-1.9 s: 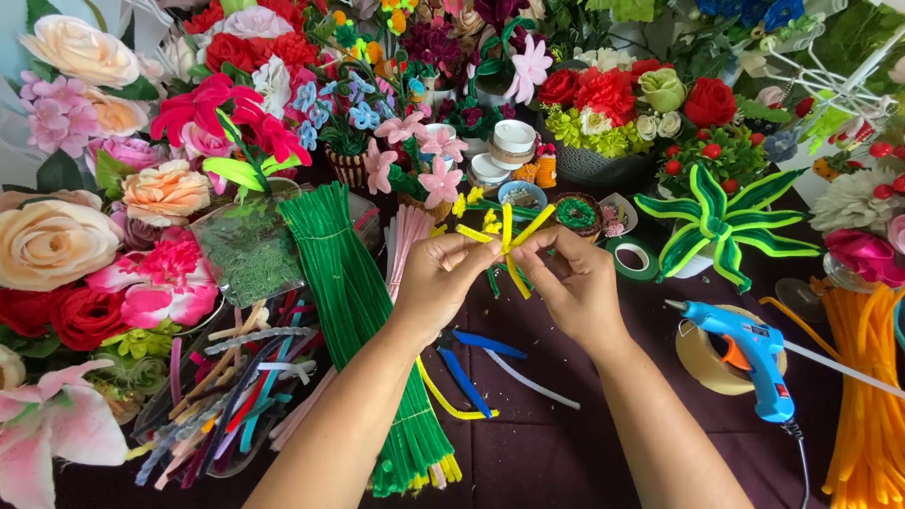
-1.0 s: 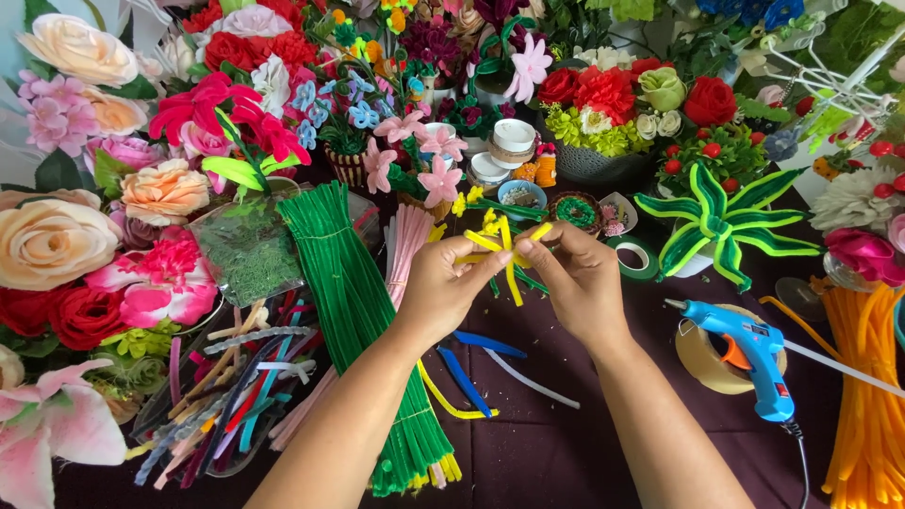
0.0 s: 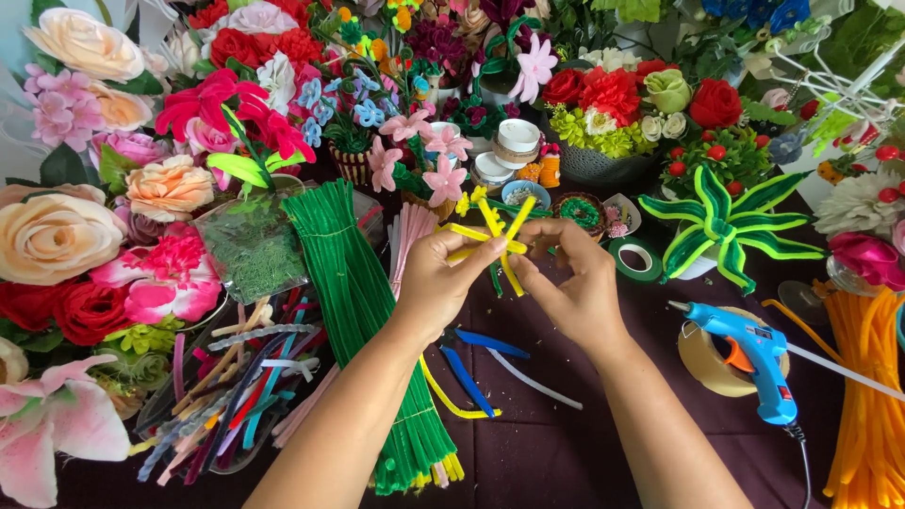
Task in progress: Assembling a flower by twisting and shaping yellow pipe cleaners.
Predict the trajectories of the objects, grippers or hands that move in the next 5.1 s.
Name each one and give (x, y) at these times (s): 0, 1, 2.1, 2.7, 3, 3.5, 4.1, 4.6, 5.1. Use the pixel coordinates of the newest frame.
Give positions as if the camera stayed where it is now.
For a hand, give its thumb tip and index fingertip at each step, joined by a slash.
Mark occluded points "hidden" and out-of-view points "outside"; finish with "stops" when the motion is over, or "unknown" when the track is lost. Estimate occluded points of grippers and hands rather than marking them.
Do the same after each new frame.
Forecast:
yellow pipe cleaner flower with green stem: (503, 243) (504, 247) (517, 253) (507, 244) (512, 247) (516, 259) (505, 246) (509, 244) (501, 236)
left hand: (504, 241)/(506, 240) (503, 249)/(502, 245) (519, 259)/(517, 258) (508, 247)/(504, 243) (512, 248)/(509, 248) (513, 260)/(516, 263) (508, 245)/(503, 245) (509, 246)/(508, 237) (500, 235)/(501, 231)
right hand: (513, 257)/(525, 237) (517, 247)/(512, 246) (524, 252)/(521, 265) (530, 229)/(521, 237) (526, 247)/(519, 255) (529, 249)/(520, 256) (519, 257)/(517, 243) (525, 247)/(530, 244) (564, 237)/(545, 222)

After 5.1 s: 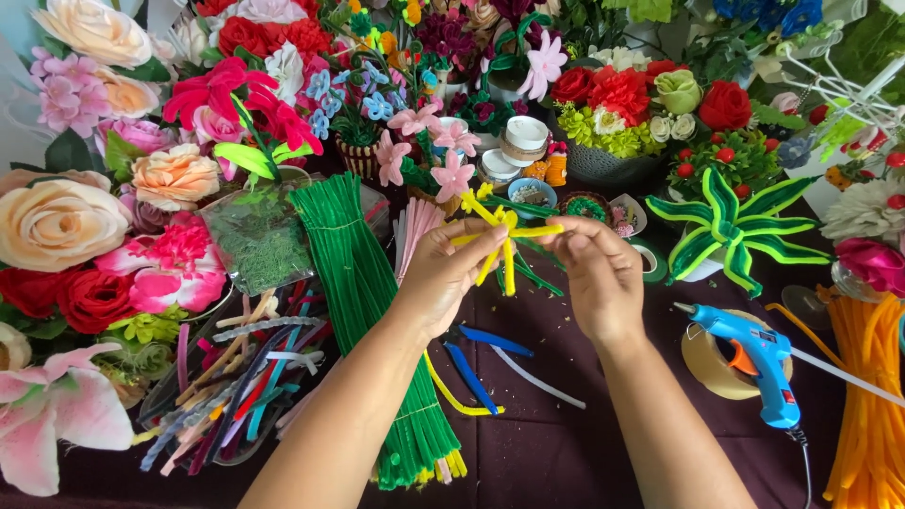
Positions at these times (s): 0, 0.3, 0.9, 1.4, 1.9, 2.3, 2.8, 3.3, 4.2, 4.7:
yellow pipe cleaner flower with green stem: (508, 233) (514, 244) (520, 249) (522, 250) (525, 253) (527, 254) (528, 252) (518, 243) (509, 240) (516, 249)
left hand: (508, 233)/(508, 229) (513, 241)/(516, 238) (517, 245)/(523, 243) (516, 246)/(523, 245) (524, 251)/(527, 250) (524, 263)/(525, 259) (527, 257)/(527, 257) (519, 248)/(518, 243) (510, 240)/(507, 234) (520, 251)/(515, 241)
right hand: (571, 236)/(552, 220) (553, 256)/(537, 245) (531, 280)/(533, 269) (528, 268)/(537, 262) (528, 275)/(539, 269) (528, 272)/(536, 263) (523, 263)/(530, 253) (526, 251)/(525, 241) (534, 243)/(527, 235) (541, 259)/(530, 254)

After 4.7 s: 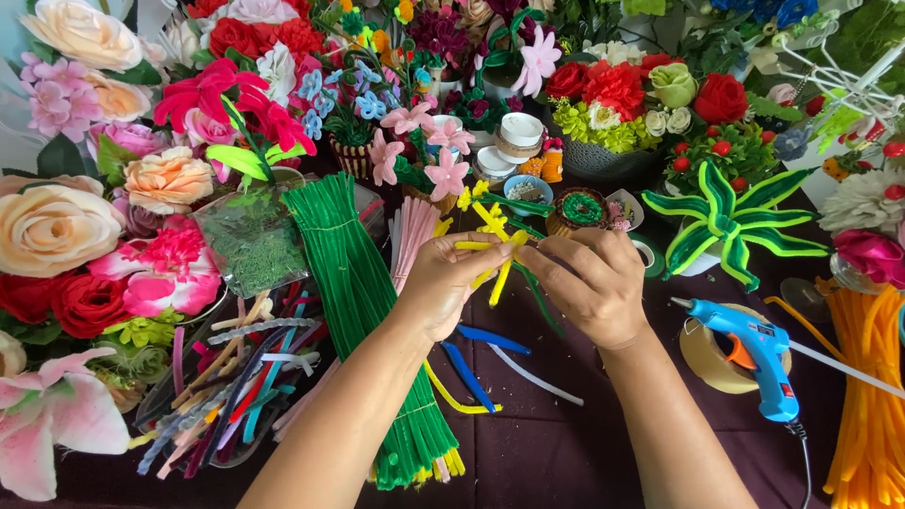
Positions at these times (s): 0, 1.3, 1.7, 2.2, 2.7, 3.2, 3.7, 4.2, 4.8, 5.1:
yellow pipe cleaner flower with green stem: (511, 247) (507, 235) (506, 235) (526, 220) (501, 228) (506, 234) (503, 231) (508, 247) stops
left hand: (515, 250)/(510, 239) (506, 240)/(502, 232) (504, 241)/(503, 230) (506, 228)/(511, 231) (500, 228)/(493, 231) (514, 241)/(509, 224) (510, 232)/(507, 216) (516, 244)/(512, 247) (508, 231)/(517, 236) (514, 236)/(525, 236)
right hand: (536, 257)/(525, 252) (519, 240)/(512, 250) (518, 247)/(499, 243) (524, 238)/(522, 230) (528, 239)/(517, 231) (519, 236)/(521, 248) (509, 233)/(502, 244) (551, 242)/(520, 237) (530, 257)/(527, 251) (519, 258)/(528, 249)

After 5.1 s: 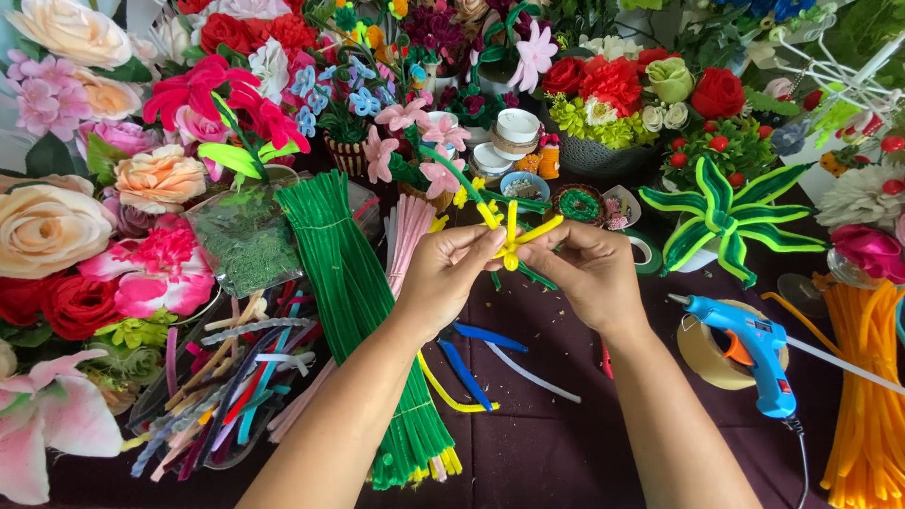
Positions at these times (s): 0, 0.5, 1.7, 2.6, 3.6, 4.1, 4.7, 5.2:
left hand: (511, 234)/(523, 234) (519, 246)/(524, 245) (515, 245)/(518, 253) (511, 246)/(518, 248) (507, 251)/(512, 243) (514, 245)/(517, 246) (506, 239)/(509, 230) (506, 239)/(482, 179)
right hand: (517, 256)/(525, 247) (518, 245)/(523, 242) (504, 252)/(513, 241) (521, 248)/(525, 253) (524, 256)/(517, 252) (524, 253)/(520, 253) (521, 238)/(516, 251) (541, 229)/(525, 218)

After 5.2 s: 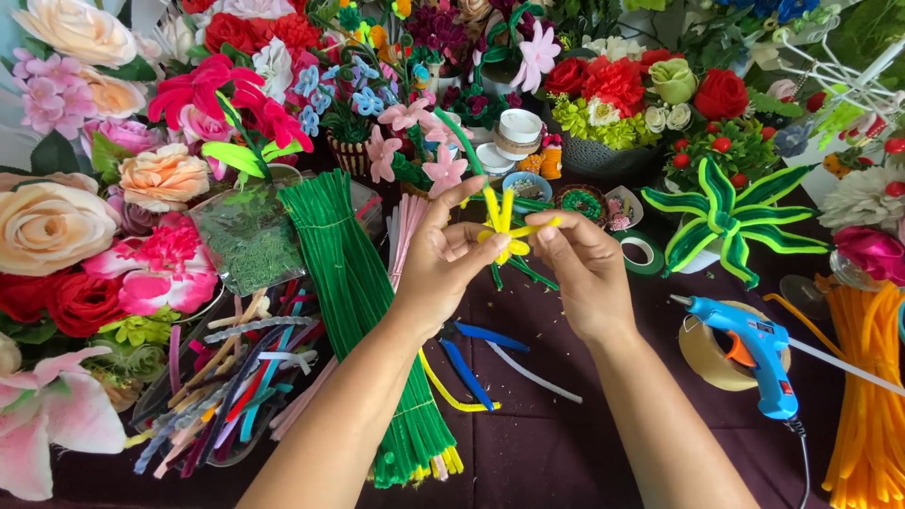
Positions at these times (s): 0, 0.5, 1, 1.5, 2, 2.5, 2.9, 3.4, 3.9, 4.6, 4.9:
left hand: (508, 239)/(485, 179) (499, 237)/(485, 187) (513, 244)/(513, 217) (519, 246)/(520, 220) (518, 252)/(518, 219) (513, 243)/(514, 219) (509, 236)/(511, 216) (523, 247)/(523, 222) (504, 239)/(496, 204) (511, 243)/(490, 186) (506, 239)/(471, 179)
right hand: (543, 229)/(528, 218) (535, 249)/(522, 238) (528, 260)/(527, 254) (512, 253)/(526, 252) (526, 239)/(530, 244) (532, 236)/(533, 225) (516, 242)/(517, 240) (520, 246)/(515, 254) (517, 248)/(508, 242) (517, 250)/(523, 261) (520, 248)/(521, 255)

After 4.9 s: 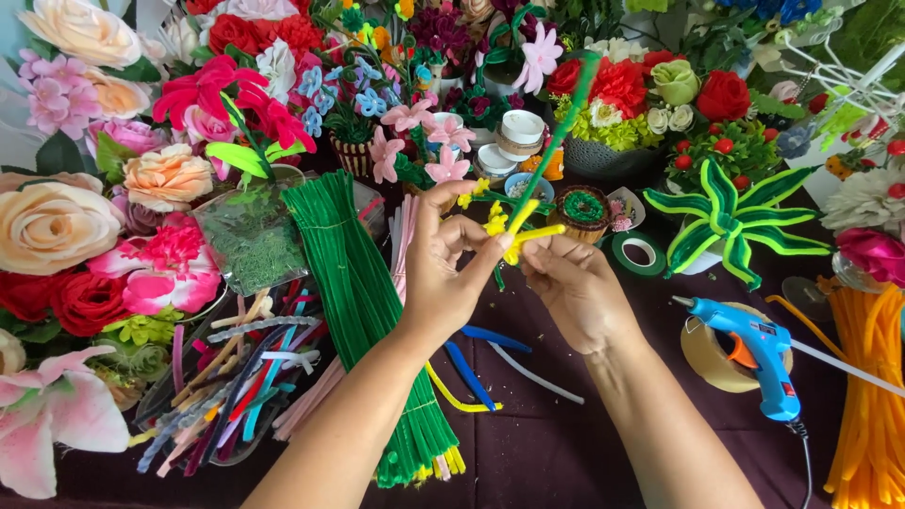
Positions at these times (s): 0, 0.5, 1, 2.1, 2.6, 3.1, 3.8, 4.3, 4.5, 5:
yellow pipe cleaner flower with green stem: (511, 238) (509, 234) (516, 244) (515, 241) (517, 254) stops
left hand: (508, 240)/(474, 181) (507, 234)/(497, 202) (516, 253)/(516, 232) (518, 245)/(520, 234) (522, 256)/(522, 251) (520, 243)/(530, 243) (518, 251)/(525, 241) (520, 260)/(522, 254) (525, 256)/(526, 248) (520, 256)/(524, 243)
right hand: (522, 249)/(522, 257) (517, 242)/(523, 223) (543, 228)/(530, 212) (525, 238)/(537, 207) (541, 247)/(526, 249) (529, 272)/(530, 269) (521, 254)/(524, 243) (528, 255)/(523, 253) (529, 251)/(524, 251) (532, 252)/(542, 261)

